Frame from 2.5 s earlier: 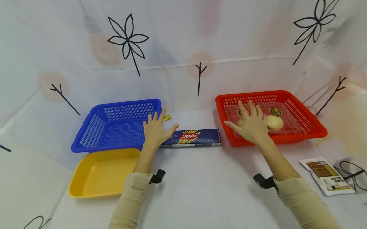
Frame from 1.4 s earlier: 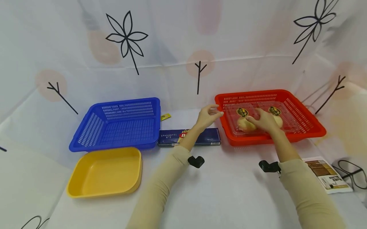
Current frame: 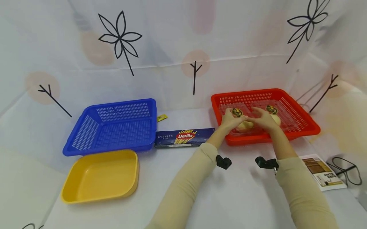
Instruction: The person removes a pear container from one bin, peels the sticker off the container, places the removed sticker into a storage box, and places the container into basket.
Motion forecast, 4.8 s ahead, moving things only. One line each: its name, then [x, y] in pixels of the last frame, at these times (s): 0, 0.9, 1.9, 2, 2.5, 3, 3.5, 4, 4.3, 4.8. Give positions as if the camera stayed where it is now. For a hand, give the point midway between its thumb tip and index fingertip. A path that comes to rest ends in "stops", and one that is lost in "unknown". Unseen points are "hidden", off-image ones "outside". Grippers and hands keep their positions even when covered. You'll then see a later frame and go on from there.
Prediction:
clear plastic container with pear: [240, 118] [245, 111] [228, 126] [224, 128] [202, 145] [190, 162] [190, 170] stops
round black and yellow sticker: [236, 113] [243, 102] [226, 115] [221, 118] [200, 135] [188, 151] [187, 159] stops
left hand: [245, 112] [244, 110] [215, 123] [210, 127] [191, 145] [182, 160] [183, 167] stops
right hand: [255, 112] [265, 107] [251, 122] [246, 125] [224, 143] [211, 158] [209, 164] [205, 158] [198, 155] [192, 156]

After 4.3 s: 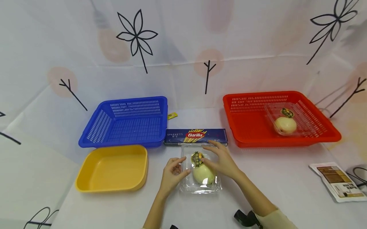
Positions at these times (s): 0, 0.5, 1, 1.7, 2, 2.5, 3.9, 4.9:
right hand: [208, 155] [202, 156] [200, 156] [200, 155] [200, 156] [200, 153] [202, 154] [202, 155]

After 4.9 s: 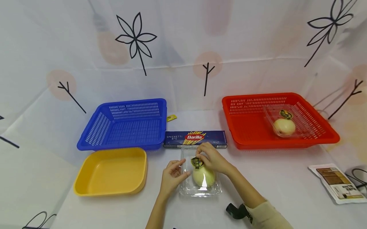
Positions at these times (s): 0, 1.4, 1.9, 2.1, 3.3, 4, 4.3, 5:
left hand: [192, 167] [201, 155] [201, 157] [201, 157] [201, 158] stops
right hand: [202, 157] [217, 156] stops

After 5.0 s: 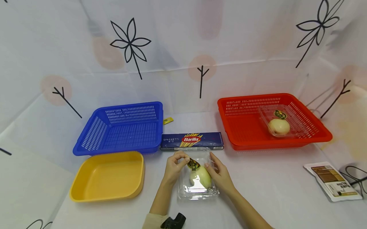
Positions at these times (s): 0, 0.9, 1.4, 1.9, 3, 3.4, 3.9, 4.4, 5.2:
round black and yellow sticker: [193, 164] [193, 164] [192, 164] [191, 165] [177, 158] [182, 162] [163, 167] [116, 166] [110, 172]
left hand: [195, 160] [193, 160] [192, 160] [191, 159] [182, 155] [184, 158] [163, 163] [116, 164] [111, 172]

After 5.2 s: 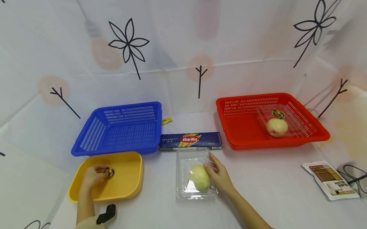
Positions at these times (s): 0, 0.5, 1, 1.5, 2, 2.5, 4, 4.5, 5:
clear plastic container with pear: [196, 174] [196, 174] [196, 174] [196, 174] [196, 174] [196, 174] [195, 175] [188, 161] [170, 134]
left hand: [109, 172] [108, 173] [108, 169] [109, 161] [135, 164] [171, 170] [185, 178] [176, 164] [156, 140]
right hand: [212, 159] [212, 159] [212, 159] [212, 159] [212, 159] [212, 159] [214, 168] [208, 158] [191, 136]

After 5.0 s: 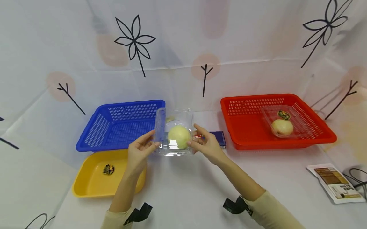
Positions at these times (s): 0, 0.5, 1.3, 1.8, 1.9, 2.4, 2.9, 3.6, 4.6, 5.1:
clear plastic container with pear: [174, 132] [149, 115] [122, 118] [118, 120] [118, 120] [114, 125] [117, 128] [111, 129] [116, 128] [116, 128]
left hand: [161, 138] [134, 120] [107, 124] [103, 125] [102, 124] [100, 126] [101, 127] [96, 130] [99, 129] [102, 123]
right hand: [195, 135] [168, 121] [139, 125] [134, 127] [133, 127] [130, 128] [128, 127] [124, 129] [137, 126] [158, 125]

